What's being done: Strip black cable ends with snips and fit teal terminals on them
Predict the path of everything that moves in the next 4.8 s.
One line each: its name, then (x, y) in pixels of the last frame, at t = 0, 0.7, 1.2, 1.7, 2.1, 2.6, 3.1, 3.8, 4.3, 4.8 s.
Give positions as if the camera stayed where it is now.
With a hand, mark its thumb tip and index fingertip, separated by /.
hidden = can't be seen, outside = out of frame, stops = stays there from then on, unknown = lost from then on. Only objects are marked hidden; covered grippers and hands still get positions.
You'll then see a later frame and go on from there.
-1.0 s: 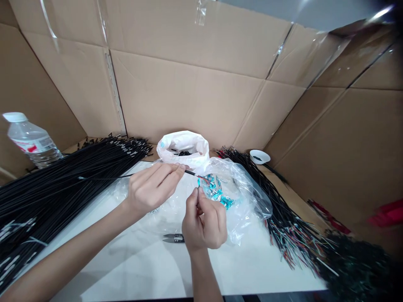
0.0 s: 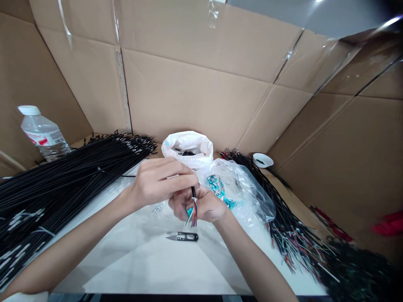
black cable with stripped end: (128, 176) (186, 175) (161, 179) (182, 142) (164, 126) (110, 205) (120, 234) (125, 227) (121, 230) (114, 237)
black thread snips: (183, 237) (183, 237) (183, 237) (181, 234) (181, 239) (187, 238) (218, 264) (198, 268) stops
teal foil scrap: (190, 213) (210, 159) hidden hidden hidden hidden hidden hidden hidden hidden
left hand: (194, 180)/(195, 186) (181, 169)/(189, 175) (184, 152)/(179, 162) (184, 149)/(177, 165) (166, 135)/(173, 135) (174, 188)/(180, 180) (169, 261)/(173, 269) (167, 263)/(166, 277) (166, 261)/(166, 274) (169, 262)/(168, 269)
right hand: (186, 212)/(184, 220) (217, 160)/(216, 164) (231, 181)/(233, 188) (192, 231)/(187, 229) (189, 239)/(182, 234) (195, 241)/(189, 245) (218, 270)/(220, 276) (197, 272)/(204, 282) (195, 274)/(203, 284) (195, 273)/(200, 281)

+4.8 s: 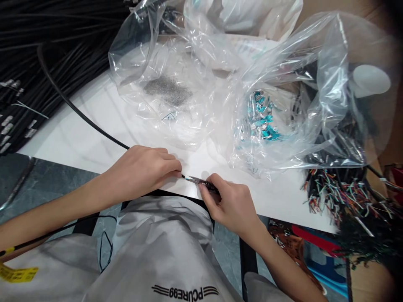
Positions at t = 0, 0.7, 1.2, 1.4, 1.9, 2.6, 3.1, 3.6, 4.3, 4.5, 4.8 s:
black cable with stripped end: (104, 133) (102, 132) (100, 132) (100, 130) (101, 130) (91, 138) (68, 153) (83, 170) (87, 177) (86, 176) (90, 179)
black thread snips: (205, 184) (204, 182) (198, 179) (196, 178) (190, 180) (210, 167) (210, 167) (217, 169) stops
left hand: (176, 171)/(175, 175) (177, 171)/(175, 173) (176, 172)/(174, 173) (176, 171)/(174, 172) (174, 171)/(175, 173) (174, 172)/(174, 175) (175, 174)/(183, 177) (185, 181)/(202, 180) (192, 190)/(215, 187) (192, 178)/(220, 179) (193, 184)/(214, 180)
right hand: (203, 185)/(207, 191) (207, 184)/(209, 187) (212, 178)/(209, 182) (213, 175)/(209, 183) (207, 178)/(208, 184) (216, 171)/(220, 172) (210, 171)/(211, 164) (218, 177)/(215, 178) (225, 172)/(221, 176) (226, 172)/(224, 174) (231, 171)/(229, 177)

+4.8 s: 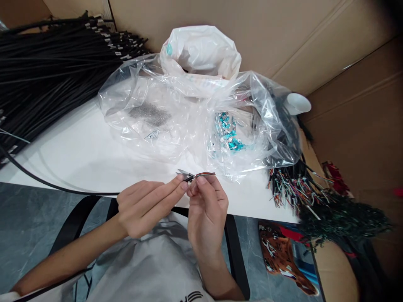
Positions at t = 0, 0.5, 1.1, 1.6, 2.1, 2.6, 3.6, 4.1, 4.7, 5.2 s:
black cable with stripped end: (82, 192) (83, 190) (83, 194) (84, 178) (82, 175) (82, 175) (84, 176) stops
black thread snips: (190, 176) (190, 176) (192, 178) (196, 195) (193, 195) stops
left hand: (172, 192)/(187, 185) (183, 182)/(188, 184) (163, 184)/(171, 186) (154, 179)/(164, 186) (160, 182)/(165, 186) (160, 182)/(165, 186) (160, 183)/(165, 187) (161, 183)/(165, 186) (165, 183)/(165, 187) (164, 183)/(165, 188)
right hand: (199, 176)/(199, 182) (198, 180)/(199, 180) (194, 182)/(193, 176) (194, 198)/(193, 195) (190, 198)/(191, 196) (190, 198)/(191, 197) (190, 198)/(192, 197) (190, 199)/(191, 198) (191, 201)/(194, 201) (193, 203)/(196, 197)

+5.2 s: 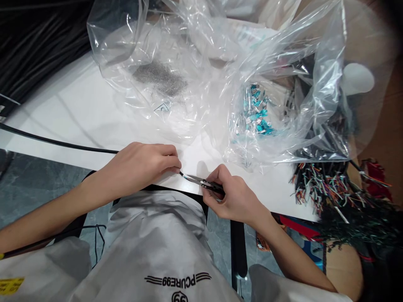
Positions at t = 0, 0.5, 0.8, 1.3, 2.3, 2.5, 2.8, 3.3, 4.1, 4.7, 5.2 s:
right hand: (206, 191)/(210, 185) (207, 190)/(216, 192) (208, 188)/(217, 194) (208, 188)/(206, 183) (209, 181)/(211, 191) (206, 179)/(208, 187) (204, 180)/(205, 187) (204, 180)/(203, 185) (203, 179)/(205, 184) (205, 179)/(205, 187) (204, 180)/(204, 188)

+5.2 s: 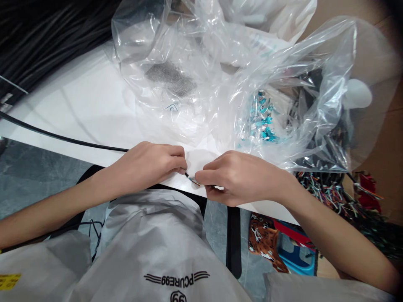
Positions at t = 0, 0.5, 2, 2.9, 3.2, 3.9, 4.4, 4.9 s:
black cable with stripped end: (87, 144) (86, 144) (65, 177) (76, 180) (75, 182) (73, 185) (64, 187) (70, 187)
black thread snips: (210, 185) (203, 182) (221, 169) stops
left hand: (180, 165)/(181, 172) (180, 165)/(181, 173) (207, 168)/(216, 169) (212, 169)/(221, 169) (218, 169)/(224, 170) (220, 170)/(216, 177) (223, 166)/(215, 180) (227, 169)/(218, 181)
right hand: (210, 182)/(210, 190) (212, 185)/(216, 193) (235, 168)/(231, 173) (235, 163)/(230, 170) (240, 168)/(235, 168) (238, 171)/(231, 178) (239, 169)/(232, 173) (236, 168)/(230, 174)

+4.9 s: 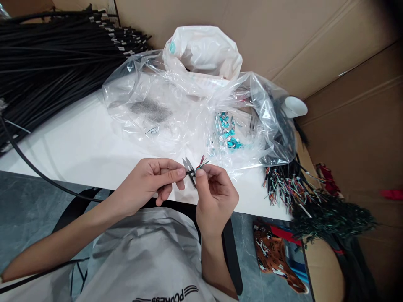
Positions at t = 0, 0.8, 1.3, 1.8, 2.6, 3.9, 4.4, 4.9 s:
black cable with stripped end: (72, 193) (75, 197) (73, 197) (73, 200) (74, 197) (77, 193) (60, 210) (72, 191)
left hand: (190, 171)/(187, 182) (190, 175)/(189, 181) (191, 175)/(185, 189) (192, 174)/(186, 187) (195, 185)/(191, 192) (200, 201)/(190, 212) (200, 188)/(195, 198) (200, 196)/(201, 201)
right hand: (199, 170)/(197, 176) (199, 176)/(203, 183) (202, 174)/(203, 177) (201, 181)/(201, 175) (215, 180)/(213, 182) (211, 192)/(208, 204) (214, 186)/(212, 197) (213, 189)/(213, 199)

